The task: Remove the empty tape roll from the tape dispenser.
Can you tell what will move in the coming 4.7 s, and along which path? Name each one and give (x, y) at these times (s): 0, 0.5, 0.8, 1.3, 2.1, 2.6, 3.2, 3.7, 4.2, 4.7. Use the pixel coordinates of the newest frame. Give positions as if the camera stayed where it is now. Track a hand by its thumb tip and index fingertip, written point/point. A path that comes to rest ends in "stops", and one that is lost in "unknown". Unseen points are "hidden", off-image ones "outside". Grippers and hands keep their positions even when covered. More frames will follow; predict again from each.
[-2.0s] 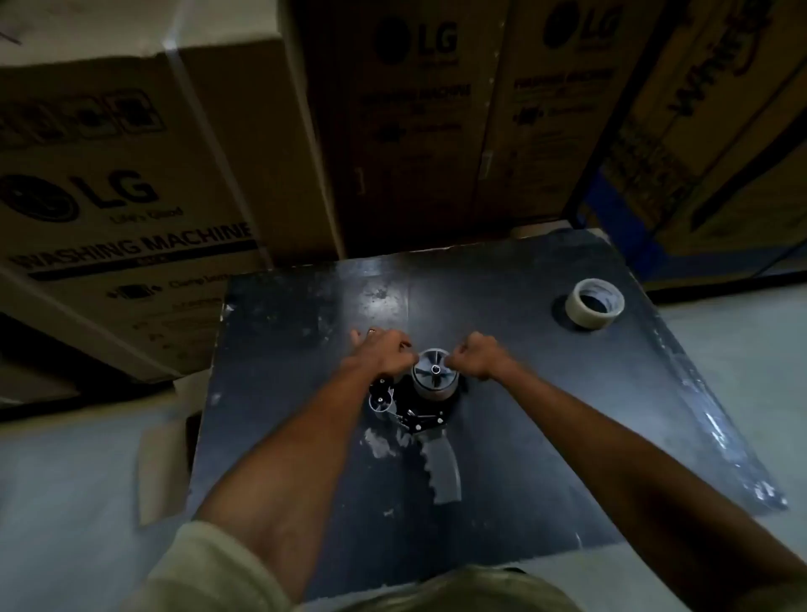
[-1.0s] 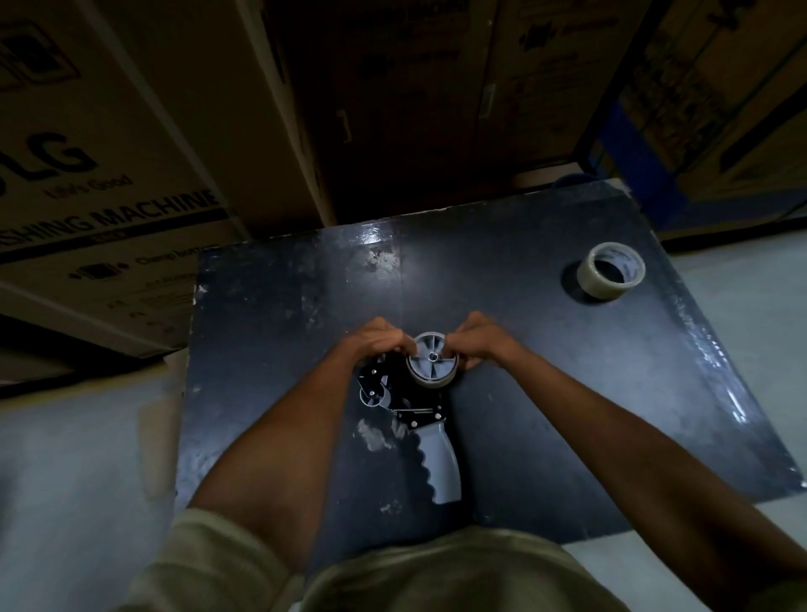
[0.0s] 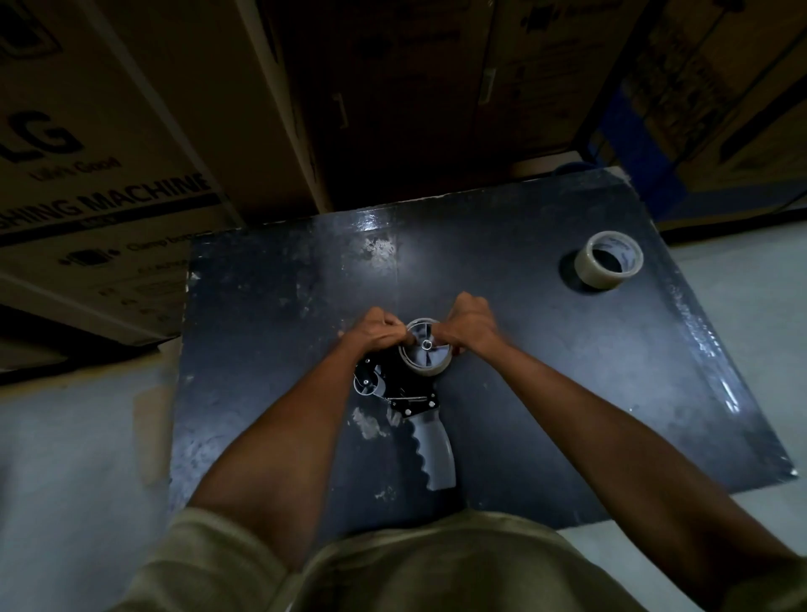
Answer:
empty tape core with red print: (426, 347) (426, 347) (423, 347) (424, 345) (424, 344) (427, 346) (431, 337) (478, 336) (585, 359) (671, 384)
left hand: (412, 344)/(404, 345) (423, 337)/(411, 335) (386, 375)/(407, 344) (412, 375)/(404, 352) (401, 365)/(397, 356) (403, 368)/(400, 355) (415, 375)/(401, 355) (418, 383)/(406, 346) (417, 382)/(406, 348) (412, 378)/(403, 346)
right hand: (418, 332)/(446, 335) (432, 334)/(451, 328) (413, 348)/(433, 317) (413, 385)/(428, 327) (411, 373)/(426, 323) (414, 376)/(426, 321) (416, 365)/(432, 312) (457, 364)/(480, 320) (557, 378)/(585, 349) (634, 389)/(673, 378)

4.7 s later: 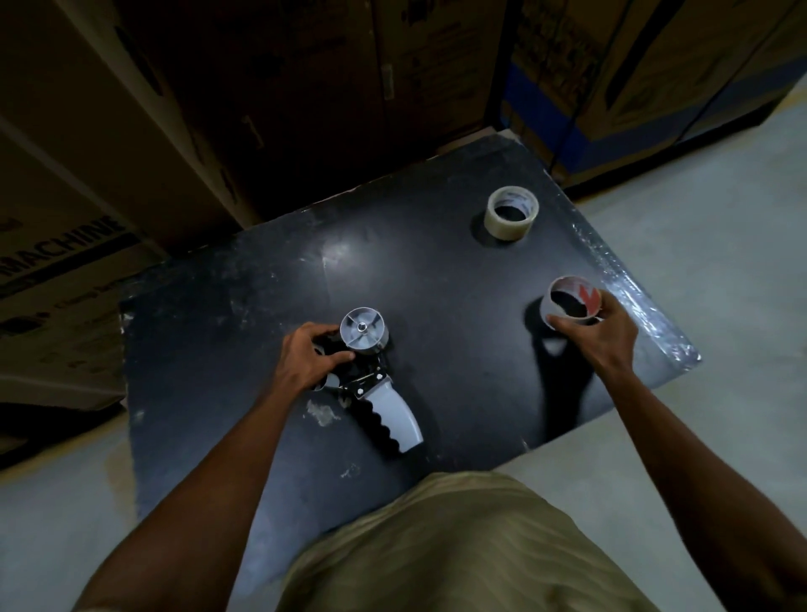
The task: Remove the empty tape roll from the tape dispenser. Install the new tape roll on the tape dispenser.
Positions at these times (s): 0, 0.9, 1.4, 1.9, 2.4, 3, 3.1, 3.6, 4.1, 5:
handheld tape dispenser with grey handle: (363, 375) (362, 378) (362, 378) (362, 379) (359, 381) (358, 365) (359, 347) (351, 286) (346, 282) (341, 276)
empty tape core with red print: (571, 304) (532, 317) (549, 303) stops
left hand: (352, 359)/(339, 332) (307, 360)/(296, 347) (308, 358)/(306, 351) (294, 373)/(300, 372) (304, 393)/(319, 397) (301, 391)/(320, 390) (306, 383)/(324, 379) (301, 282)/(327, 304) (306, 273)/(325, 298) (302, 282)/(317, 297)
right hand: (548, 318)/(582, 301) (509, 322)/(552, 295) (524, 307)/(573, 276) (406, 365)/(438, 316) (361, 413)/(390, 390) (365, 392)/(366, 398) (364, 373)/(361, 380) (358, 318)/(356, 324) (350, 313)/(351, 322) (345, 310)/(348, 318)

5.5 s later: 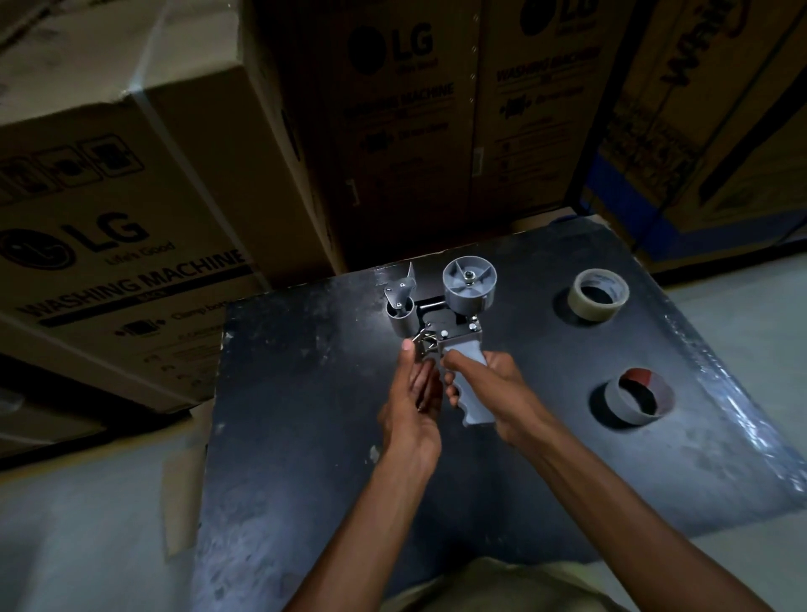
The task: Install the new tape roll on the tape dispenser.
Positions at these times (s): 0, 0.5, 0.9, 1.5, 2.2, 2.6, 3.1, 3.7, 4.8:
handheld tape dispenser with grey handle: (450, 331) (457, 344) (458, 381) (448, 399) stops
full roll of clear packing tape: (598, 295) (598, 295) (598, 295) (598, 295) (600, 289) (563, 302) (484, 328) (464, 339) (464, 347)
left hand: (416, 347)/(432, 361) (386, 374)/(399, 381) (378, 401)/(382, 402) (386, 398)/(390, 402) (464, 356)/(464, 363) (477, 346)/(478, 340) (495, 350)/(473, 297) (460, 328)/(449, 308) (451, 322)/(459, 333)
right hand: (440, 358)/(445, 369) (449, 373)/(451, 382) (453, 410)/(456, 417) (440, 428)/(444, 435) (581, 324)/(596, 291) (557, 307)/(560, 306) (496, 312)/(488, 323) (483, 344)/(467, 333) (472, 336)/(461, 328)

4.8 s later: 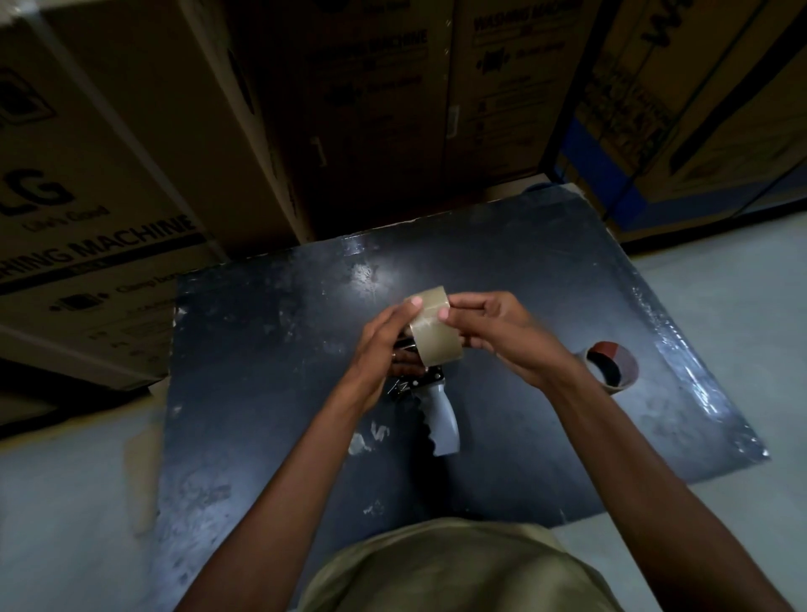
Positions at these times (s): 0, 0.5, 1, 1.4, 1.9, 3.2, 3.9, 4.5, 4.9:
full roll of clear packing tape: (434, 327) (434, 333) (435, 335) (441, 343) (453, 336) (449, 339) (437, 302) (434, 318) (437, 318)
left hand: (421, 299)/(430, 310) (431, 314)/(433, 305) (416, 294)/(440, 327) (422, 301)/(435, 340) (431, 298)/(443, 329) (412, 324)/(418, 331) (377, 307)/(392, 302) (405, 308)/(408, 298) (409, 307)/(414, 299)
right hand: (442, 315)/(431, 306) (442, 326)/(431, 309) (434, 325)/(433, 316) (448, 296)/(449, 343) (434, 308)/(450, 339) (457, 345)/(443, 334) (455, 330)/(440, 322) (448, 347)/(432, 343) (438, 351)/(444, 301)

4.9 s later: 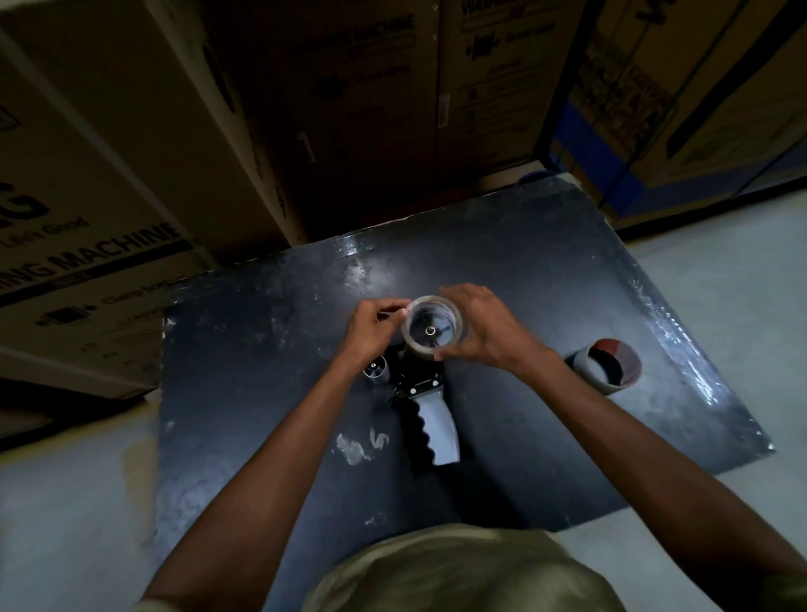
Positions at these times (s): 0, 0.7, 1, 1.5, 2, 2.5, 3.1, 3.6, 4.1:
left hand: (404, 312)/(408, 303) (408, 308)/(406, 305) (414, 310)/(408, 307) (412, 315)/(410, 315) (411, 320)/(406, 321) stops

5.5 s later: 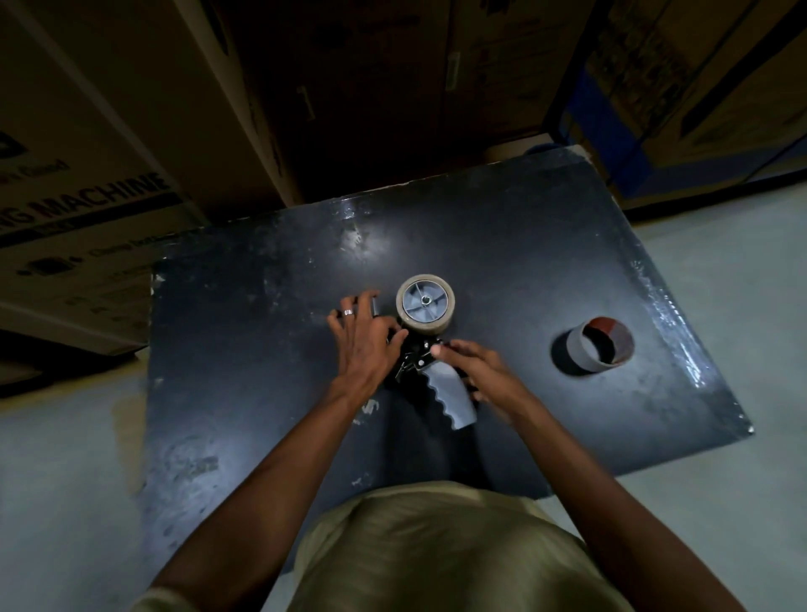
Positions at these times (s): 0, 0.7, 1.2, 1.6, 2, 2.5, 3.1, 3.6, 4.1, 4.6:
handheld tape dispenser with grey handle: (421, 355) (421, 354) (420, 352) (416, 348) (411, 343) (408, 340) (400, 343) stops
full roll of clear packing tape: (425, 303) (423, 304) (420, 303) (418, 299) (414, 297) (410, 294) (396, 296) stops
left hand: (403, 333)/(395, 331) (401, 340)/(394, 343) (399, 349)/(391, 353) (390, 360)/(384, 362) (375, 365)/(373, 367) (353, 378)/(352, 381) (342, 376)/(338, 375) (340, 382)/(336, 384) (336, 382)/(334, 384) (334, 379)/(332, 374)
right hand: (431, 355)/(442, 349) (421, 373)/(430, 347) (420, 371)/(433, 343) (415, 366)/(427, 340) (412, 360)/(425, 335) (404, 358)/(424, 334) (392, 374)/(389, 339) (379, 367)/(382, 353) (374, 358)/(387, 353) (400, 373)/(426, 328)

